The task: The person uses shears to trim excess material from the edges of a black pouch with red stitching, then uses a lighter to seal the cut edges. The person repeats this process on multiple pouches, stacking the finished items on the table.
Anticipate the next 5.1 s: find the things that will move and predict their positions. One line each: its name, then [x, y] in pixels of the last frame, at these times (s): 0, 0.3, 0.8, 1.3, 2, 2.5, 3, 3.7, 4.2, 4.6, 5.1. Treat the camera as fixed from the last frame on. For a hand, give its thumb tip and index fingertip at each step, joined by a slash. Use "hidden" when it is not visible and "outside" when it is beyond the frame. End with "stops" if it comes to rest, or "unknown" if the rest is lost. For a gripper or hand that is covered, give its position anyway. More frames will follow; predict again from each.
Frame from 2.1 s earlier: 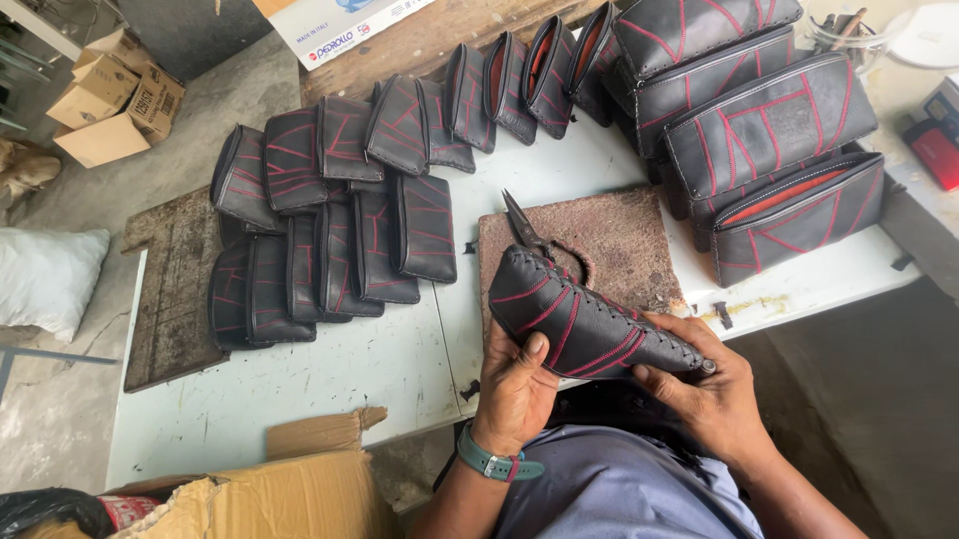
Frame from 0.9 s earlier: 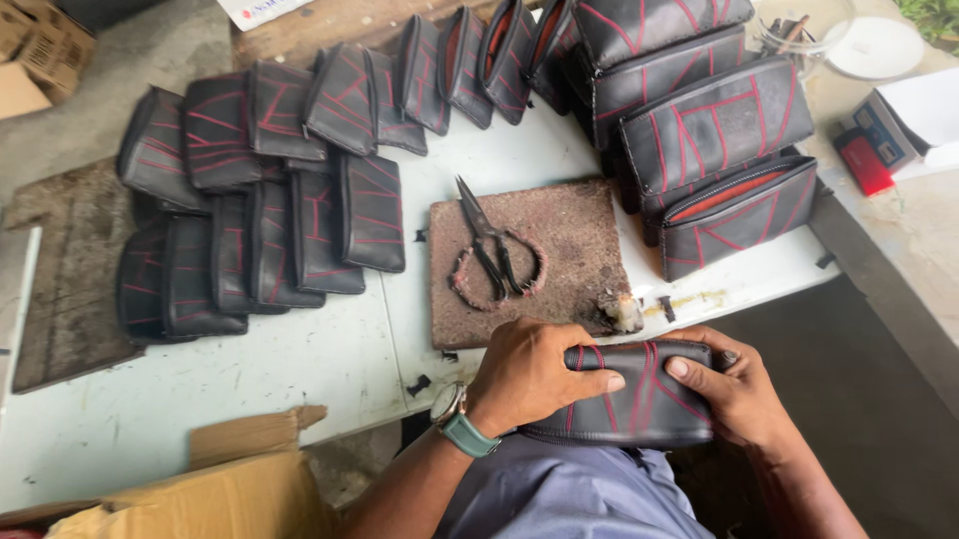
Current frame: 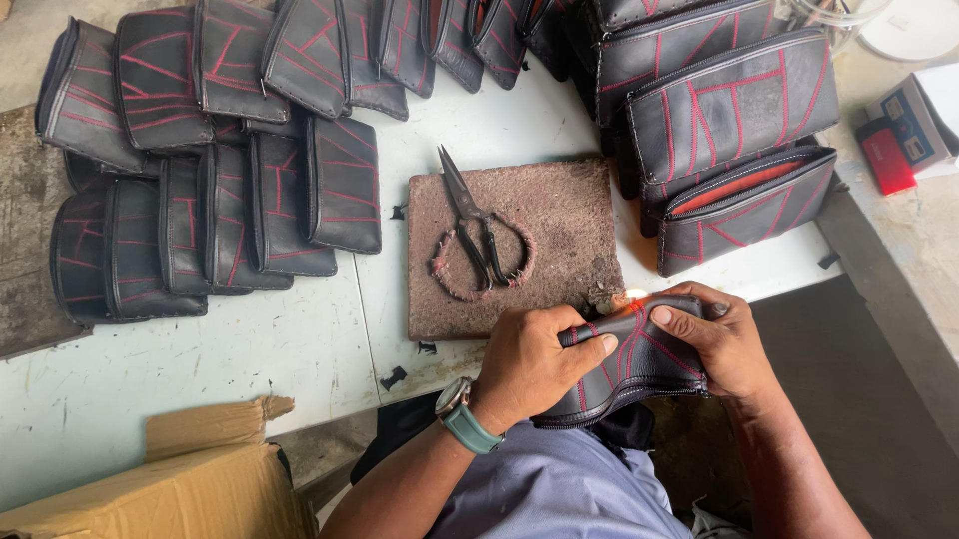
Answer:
black pouch with red stitching: [629, 364] [627, 361] [644, 380] [635, 395] [503, 351] [493, 345] [502, 344] [494, 349] [350, 353] [371, 333] [80, 61]
small dark-handled metal tool: [715, 310] [712, 306] [768, 343] [763, 366] [608, 430] [600, 405] [587, 393] [614, 396] [517, 347] [517, 326] [586, 344]
left hand: [611, 341]/[586, 341] [610, 340]/[583, 338] [597, 387]/[578, 299] [570, 404]/[560, 336] [407, 316]/[401, 321] [404, 325]/[396, 317] [425, 382]/[405, 337] [426, 388]/[381, 286] [386, 254]/[387, 235] [352, 330]/[339, 293] [102, 58]/[119, 59]
right hand: [657, 311]/[650, 305] [657, 308]/[650, 304] [712, 349]/[708, 331] [717, 371]/[708, 345] [588, 429]/[575, 390] [567, 403]/[577, 374] [565, 387]/[577, 367] [557, 386]/[593, 374] [480, 353]/[496, 294] [498, 344]/[497, 306] [498, 331]/[497, 313]

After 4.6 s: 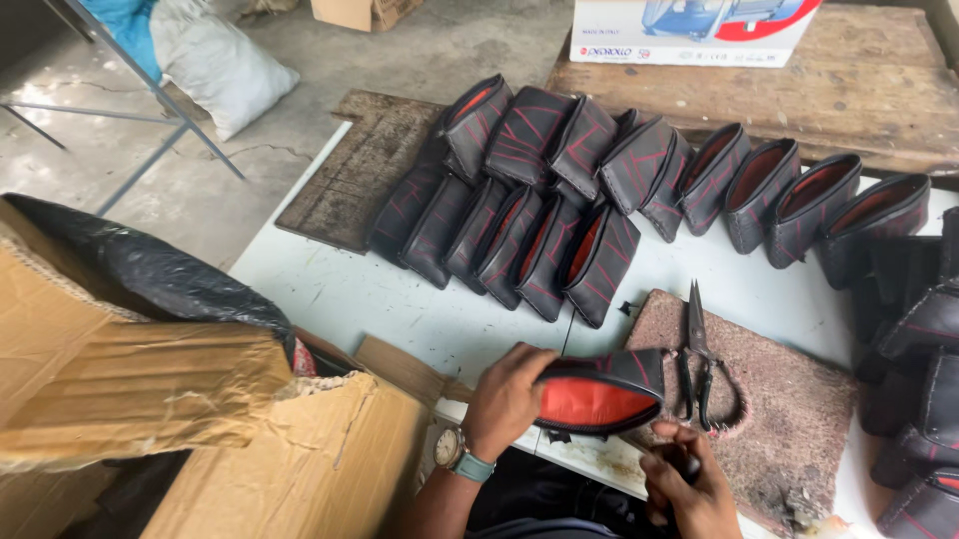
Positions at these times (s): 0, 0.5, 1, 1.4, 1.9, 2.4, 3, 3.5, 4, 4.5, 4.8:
black pouch with red stitching: [599, 392] [511, 117] [526, 152] stops
black pouch with red stitching: [929, 404] [929, 404] [929, 404] outside outside outside outside outside outside outside outside
small dark-handled metal tool: [674, 458] [760, 518] outside outside outside outside outside outside outside outside outside
left hand: [548, 375]/[554, 341] [486, 108]/[487, 110] [438, 95]/[414, 83] [672, 154]/[661, 138] outside outside outside outside outside/[801, 536] [801, 537]/[791, 531] [796, 534]/[786, 528]
right hand: [650, 462]/[658, 427] [640, 450]/[644, 433] outside outside outside outside outside outside outside outside outside

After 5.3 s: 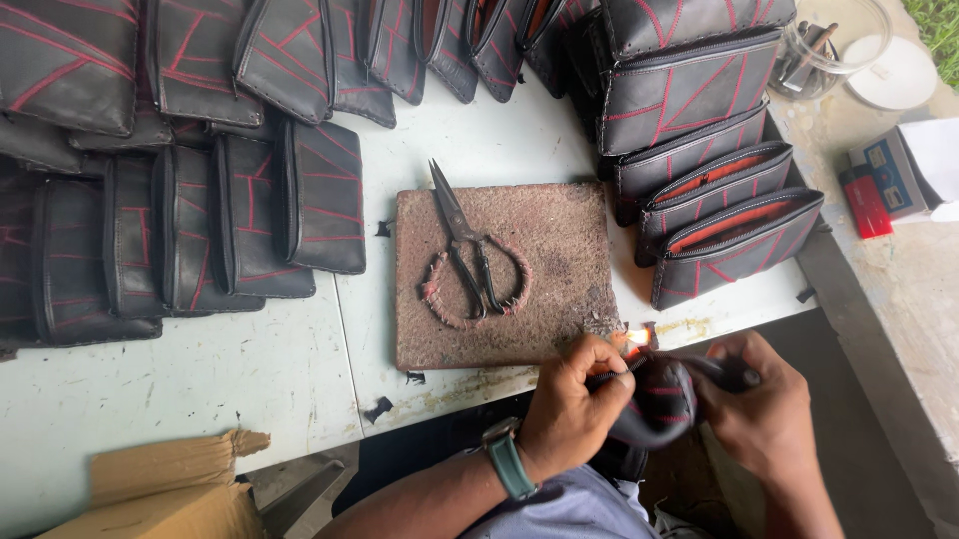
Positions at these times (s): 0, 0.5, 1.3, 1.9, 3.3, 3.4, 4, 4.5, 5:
black pouch with red stitching: [653, 398] [687, 503] [682, 463] [713, 435] [686, 392] [683, 386] [683, 404] [718, 480] [535, 304]
small dark-handled metal tool: [736, 374] [746, 444] [761, 410] [752, 344] [753, 366] [749, 358] [775, 398] [838, 473] [707, 428]
left hand: [631, 382]/[620, 377] [647, 492]/[658, 472] [664, 403]/[654, 395] [648, 353]/[647, 354] [644, 356]/[638, 360] [641, 350]/[637, 353] [650, 399]/[644, 392] [644, 500]/[650, 431] [500, 377]/[478, 321]
right hand: [690, 377]/[709, 370] [712, 440]/[688, 435] [708, 408]/[705, 369] [700, 346]/[687, 319] [692, 375]/[705, 344] [689, 367]/[699, 336] [704, 405]/[717, 380] [746, 453]/[764, 412] [580, 403]/[579, 339]

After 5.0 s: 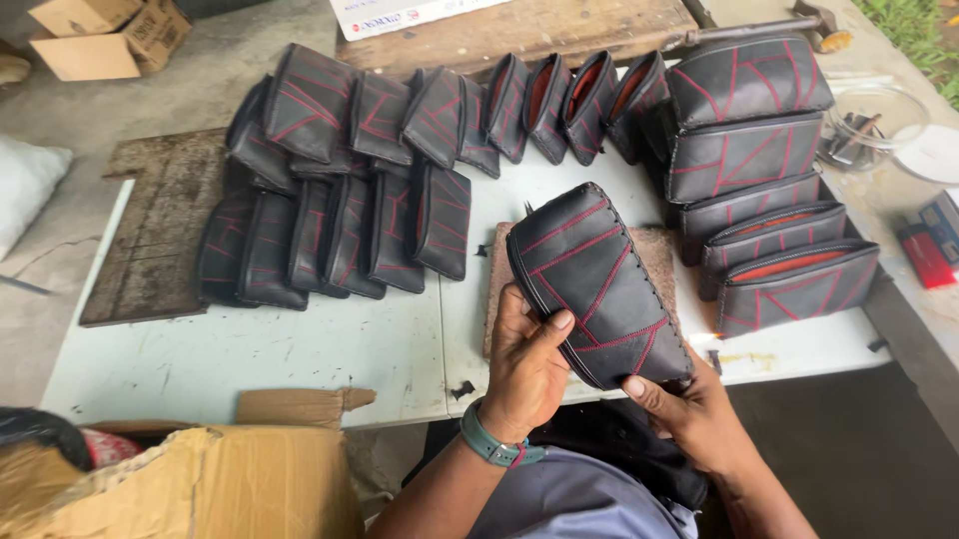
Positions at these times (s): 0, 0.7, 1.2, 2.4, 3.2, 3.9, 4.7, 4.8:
black pouch with red stitching: [596, 289] [591, 318] [559, 304] [594, 350] [632, 387] [719, 424] [739, 398] [741, 398]
small dark-handled metal tool: [752, 428] [630, 390] [626, 398] [686, 392] [737, 421] [815, 395] [788, 335] [789, 335]
left hand: [566, 316]/[554, 278] [566, 355]/[566, 316] [536, 298]/[522, 260] [517, 332]/[504, 292] [563, 351]/[561, 299] [682, 389]/[653, 384] [670, 362]/[672, 363] [671, 362]/[670, 364]
right hand: [632, 386]/[635, 346] [596, 386]/[589, 365] [581, 404]/[589, 377] [638, 404]/[645, 332] [683, 439]/[676, 371] [758, 411]/[755, 386] [757, 359]/[750, 350] [758, 358]/[751, 349]

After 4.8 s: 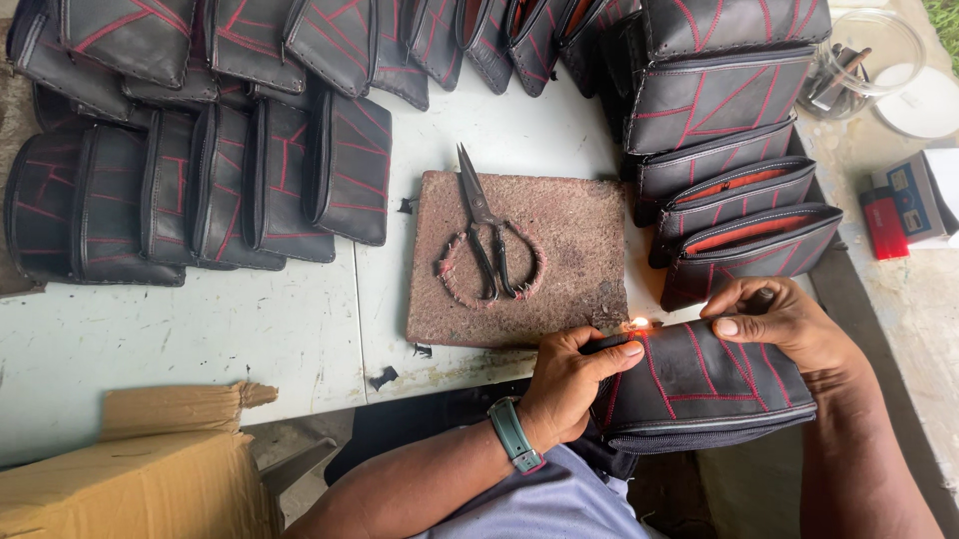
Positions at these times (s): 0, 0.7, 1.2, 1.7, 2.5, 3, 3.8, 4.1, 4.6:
black pouch with red stitching: [701, 380] [706, 389] [709, 425] [688, 414] [697, 425] [661, 431] [642, 410] [645, 411] [652, 425]
small dark-handled metal tool: [755, 302] [759, 305] [782, 345] [806, 373] [803, 386] [763, 357] [708, 304] [715, 305] [790, 394]
left hand: [632, 350]/[630, 349] [643, 363]/[642, 360] [660, 430]/[642, 373] [646, 419]/[635, 378] [689, 451]/[732, 375] [686, 395]/[657, 388] [637, 343]/[625, 357] [641, 352]/[625, 364] [649, 407]/[628, 374]
right hand: [720, 327]/[711, 313] [725, 335]/[717, 321] [733, 385]/[730, 357] [743, 402]/[736, 355] [736, 416]/[724, 368] [710, 366]/[701, 351] [671, 320]/[659, 316] [676, 324]/[663, 313] [726, 413]/[707, 364]

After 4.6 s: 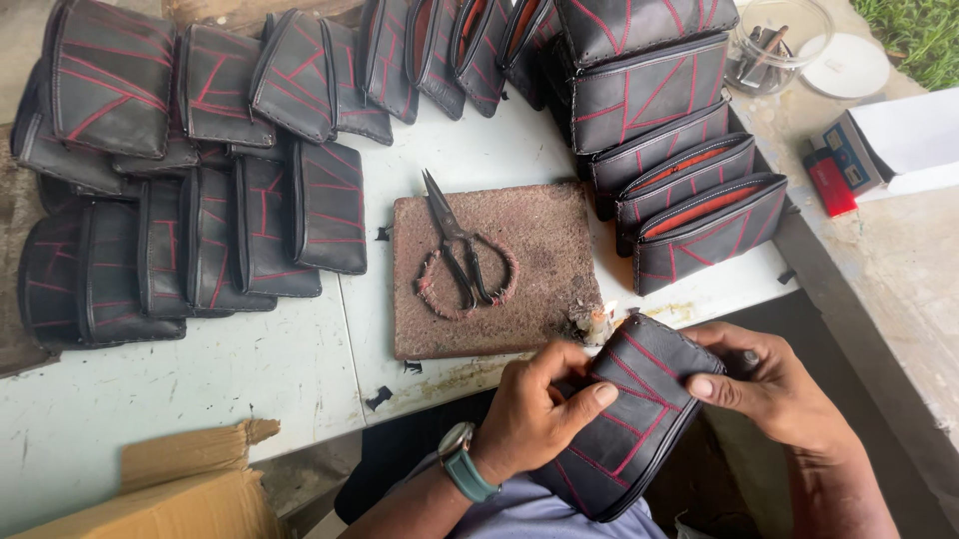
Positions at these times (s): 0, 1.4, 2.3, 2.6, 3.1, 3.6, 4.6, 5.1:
black pouch with red stitching: [629, 412] [645, 287] [208, 68] [218, 63] stops
black pouch with red stitching: [647, 22] [647, 22] [647, 22] [620, 24] [630, 57] [650, 404] [644, 440] [622, 382]
small dark-handled metal tool: [740, 361] hidden hidden hidden hidden [696, 389] [718, 416] [696, 380]
left hand: [609, 384]/[591, 360] [591, 479]/[604, 419] [135, 59]/[146, 77] [72, 31]/[57, 32] [305, 105]/[311, 17] [632, 411]/[623, 419] [602, 432]/[597, 404] [602, 370]/[607, 355]
right hand: [686, 386]/[668, 346] [681, 286]/[683, 246] [690, 103]/[705, 78] [562, 55]/outside [713, 100]/[672, 55] [658, 407]/[665, 406] [670, 431]/[694, 421] [654, 358]/[688, 367]

